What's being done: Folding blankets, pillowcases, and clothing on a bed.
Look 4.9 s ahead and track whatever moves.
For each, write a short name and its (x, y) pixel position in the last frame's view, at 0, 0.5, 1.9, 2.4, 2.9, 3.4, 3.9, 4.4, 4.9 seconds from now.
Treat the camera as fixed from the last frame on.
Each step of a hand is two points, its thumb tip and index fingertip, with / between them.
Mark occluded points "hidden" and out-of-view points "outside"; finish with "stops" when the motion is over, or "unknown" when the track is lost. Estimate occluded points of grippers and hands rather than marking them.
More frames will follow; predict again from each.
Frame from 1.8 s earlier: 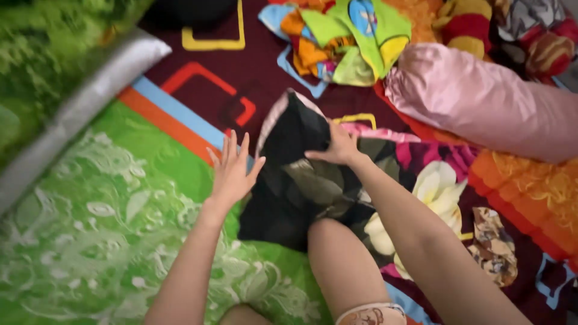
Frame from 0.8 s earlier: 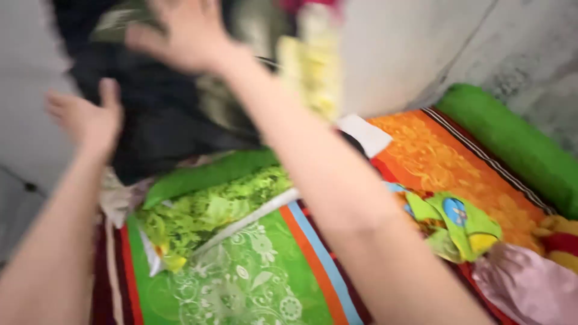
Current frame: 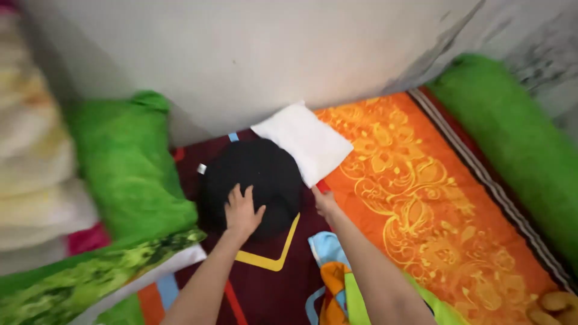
round black cushion: (251, 185) (254, 188) hidden outside hidden hidden hidden hidden hidden
small white pillow: (305, 142) (313, 146) hidden outside outside outside outside outside hidden
green and yellow cartoon blanket: (361, 289) (361, 289) (361, 289) (361, 289) (361, 289) (378, 323) outside outside outside
left hand: (263, 207)/(248, 185) (261, 200)/(261, 201) unknown
right hand: (312, 185)/(317, 193) (320, 167)/(324, 168) outside (71, 142)/(104, 124) (409, 294)/(433, 288) (408, 313)/(418, 318) outside outside outside

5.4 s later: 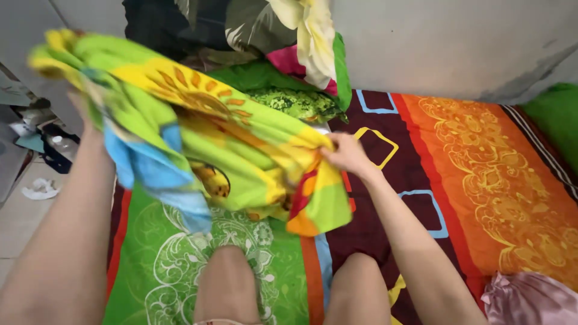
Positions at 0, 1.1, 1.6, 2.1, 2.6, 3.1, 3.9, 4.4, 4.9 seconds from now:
green and yellow cartoon blanket: (199, 135) (274, 175) (297, 168) (292, 175) (275, 183) (366, 195) (457, 269) (495, 271) (577, 263)
left hand: (121, 92)/(133, 93) (329, 192)/(323, 157) (359, 157)/(356, 157) (341, 153)/(344, 150) (343, 166)/(339, 143) (409, 187)/(403, 160) (430, 249)/(435, 239) (511, 243)/(529, 239) (476, 210)/(470, 201)
right hand: (316, 153)/(315, 142) (359, 173)/(358, 168) (377, 161)/(381, 147) (363, 194)/(366, 181) (348, 151)/(350, 146) (574, 143)/(575, 154) outside (506, 253)/(537, 229) outside

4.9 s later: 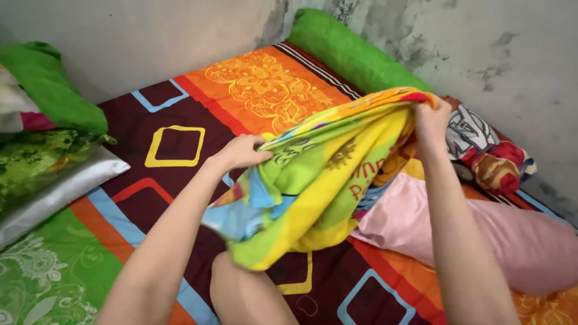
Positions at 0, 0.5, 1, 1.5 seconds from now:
green and yellow cartoon blanket: (321, 176) (290, 188) (288, 189) (286, 182)
left hand: (270, 158)/(267, 151) (284, 119)/(291, 130) (300, 158)/(277, 121) (261, 145)/(267, 143)
right hand: (414, 101)/(406, 98) (329, 147)/(322, 145) (317, 137)/(312, 139) (331, 138)/(315, 137)

